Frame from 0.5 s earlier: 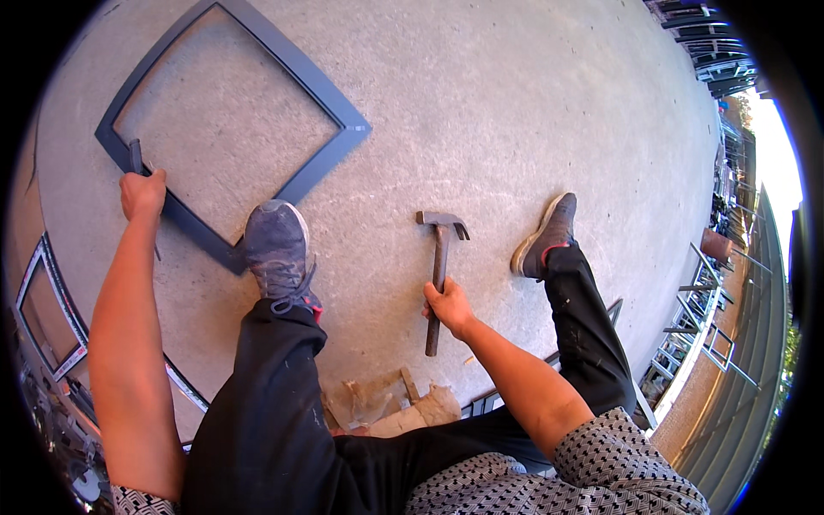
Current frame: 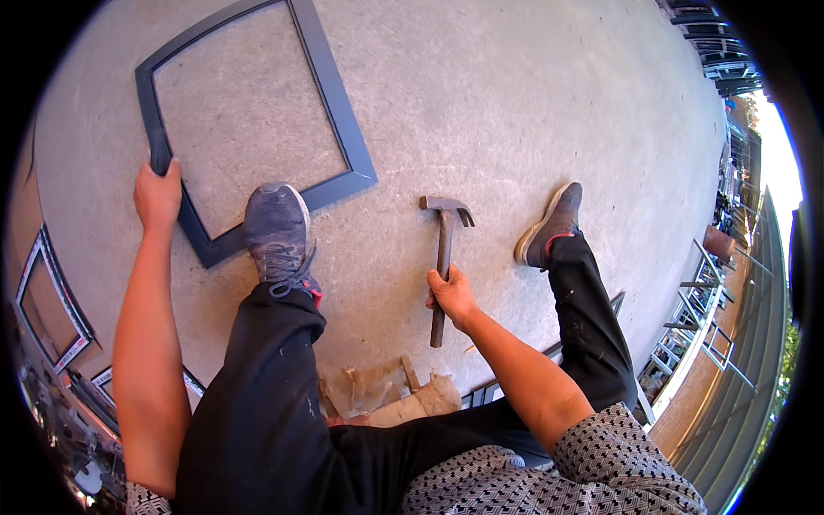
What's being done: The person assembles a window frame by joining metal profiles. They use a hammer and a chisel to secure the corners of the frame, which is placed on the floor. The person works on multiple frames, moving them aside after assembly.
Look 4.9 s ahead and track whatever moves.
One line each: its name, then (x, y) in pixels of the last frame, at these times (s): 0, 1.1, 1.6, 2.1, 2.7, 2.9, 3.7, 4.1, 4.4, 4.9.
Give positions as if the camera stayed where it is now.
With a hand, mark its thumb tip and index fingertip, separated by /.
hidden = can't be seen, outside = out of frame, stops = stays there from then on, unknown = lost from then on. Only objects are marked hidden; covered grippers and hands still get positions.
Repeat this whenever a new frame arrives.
claw hammer: (444, 247) (425, 201) (417, 208) (418, 206) (415, 204) stops
black-handled chisel: (161, 160) (173, 183) (173, 184) (167, 190) (191, 154) (211, 145) (317, 159) (322, 158) (325, 161) (328, 163)
left hand: (175, 161)/(156, 165) (188, 181)/(167, 189) (187, 184)/(171, 193) (178, 188)/(169, 200) (206, 140)/(210, 147) (226, 133)/(233, 134) (340, 163)/(333, 152) (345, 163)/(337, 154) (348, 167)/(341, 156) (350, 169)/(344, 160)
right hand: (429, 270)/(434, 280) (411, 223)/(418, 233) (408, 226)/(418, 235) (407, 225)/(420, 236) stops

